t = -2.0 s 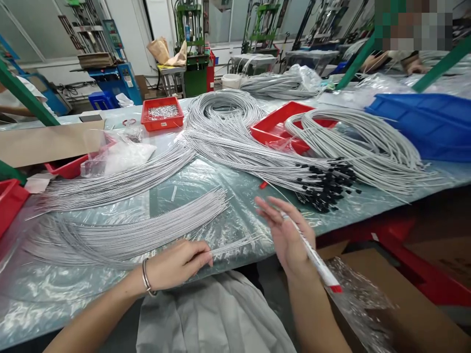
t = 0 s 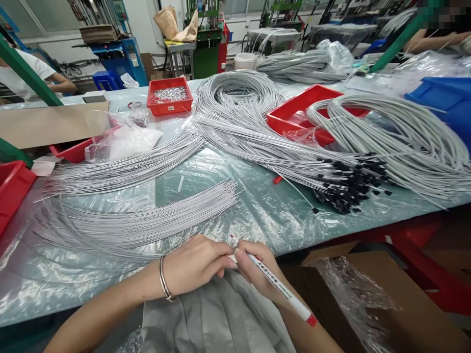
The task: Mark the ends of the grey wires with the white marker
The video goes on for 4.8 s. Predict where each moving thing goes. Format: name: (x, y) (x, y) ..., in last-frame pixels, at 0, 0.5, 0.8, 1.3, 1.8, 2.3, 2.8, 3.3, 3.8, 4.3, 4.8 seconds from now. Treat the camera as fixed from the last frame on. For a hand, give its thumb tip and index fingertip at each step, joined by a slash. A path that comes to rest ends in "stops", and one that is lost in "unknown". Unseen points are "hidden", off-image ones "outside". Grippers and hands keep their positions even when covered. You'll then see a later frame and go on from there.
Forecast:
white marker with red end: (274, 280) (291, 273) (260, 288) (302, 266) (284, 271) (273, 272) (294, 262) (287, 264) (287, 265) (289, 266) (293, 265)
small bunch of grey wires: (118, 254) (119, 255) (122, 255) (125, 250) (125, 243) (127, 240) (123, 236) (128, 235) stops
left hand: (234, 259)/(223, 272) (232, 244)/(221, 261) (235, 240)/(225, 257) (238, 242)/(224, 253) (236, 238)/(223, 250) (237, 230)/(227, 244) (240, 237)/(227, 249) stops
right hand: (233, 254)/(244, 271) (258, 237)/(246, 235) (245, 252)/(247, 228) (270, 234)/(261, 235) (262, 235)/(251, 227) (254, 242)/(248, 231) (269, 234)/(262, 235) (259, 235)/(255, 241) (258, 237)/(255, 245) (258, 238)/(258, 249) (261, 239)/(258, 248)

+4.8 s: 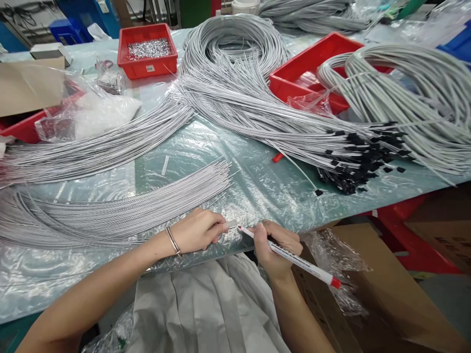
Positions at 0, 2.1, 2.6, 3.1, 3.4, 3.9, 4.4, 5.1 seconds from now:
white marker with red end: (290, 257) hidden (262, 220) (255, 221) (271, 227) (271, 230) (248, 243) (299, 250)
small bunch of grey wires: (92, 238) (225, 252) (131, 192) (94, 149) hidden hidden hidden hidden
small bunch of grey wires: hidden hidden hidden hidden hidden (54, 218) (67, 264) (73, 267)
left hand: (230, 226)/(217, 240) (235, 279)/(220, 228) (71, 206)/(98, 203) (109, 143)/(107, 139) (156, 191)/(150, 190) (149, 181)/(153, 188) (198, 242)/(197, 251) (205, 244)/(203, 254)

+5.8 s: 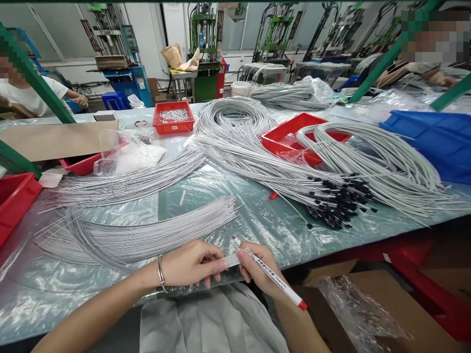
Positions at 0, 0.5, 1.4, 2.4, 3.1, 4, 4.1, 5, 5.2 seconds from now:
white marker with red end: (270, 274) (277, 277) (271, 279) (271, 281) (249, 284) (268, 284) (263, 286) (287, 279) (296, 276)
small bunch of grey wires: (121, 263) (125, 263) (122, 264) (126, 262) (125, 260) (137, 251) stops
left hand: (229, 265)/(223, 274) (235, 257)/(223, 270) (238, 269)/(223, 279) (237, 266)/(223, 279) (236, 244)/(225, 257) (241, 243)/(228, 257) (242, 243)/(230, 257) (245, 247)/(233, 257) (242, 253)/(228, 260)
right hand: (236, 250)/(245, 271) (252, 248)/(243, 229) (238, 251)/(250, 269) (235, 257)/(246, 273) (236, 254)/(240, 230) (247, 252)/(246, 227) (245, 252)/(248, 227) (269, 253)/(259, 224) (268, 247)/(262, 247)

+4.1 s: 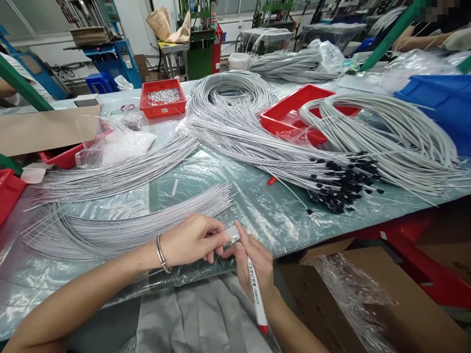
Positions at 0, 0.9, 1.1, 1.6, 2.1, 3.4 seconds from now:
white marker with red end: (255, 282) (280, 275) (291, 269) (270, 264) (268, 264) (275, 266)
small bunch of grey wires: (114, 254) (117, 252) (121, 248) (124, 241) (124, 242) (123, 246)
right hand: (237, 245)/(239, 220) (262, 247)/(252, 215) (262, 238)/(256, 239) (245, 239)/(248, 250) (244, 240)/(248, 253) (247, 242)/(250, 255)

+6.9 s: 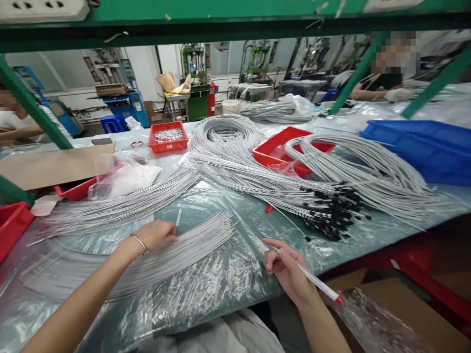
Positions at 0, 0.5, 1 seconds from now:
white marker with red end: (307, 274) (335, 271) (372, 268)
red marker cap: (269, 209) (271, 216) (274, 226)
left hand: (177, 235)/(171, 235) (275, 211)/(260, 198) (269, 227)/(260, 223)

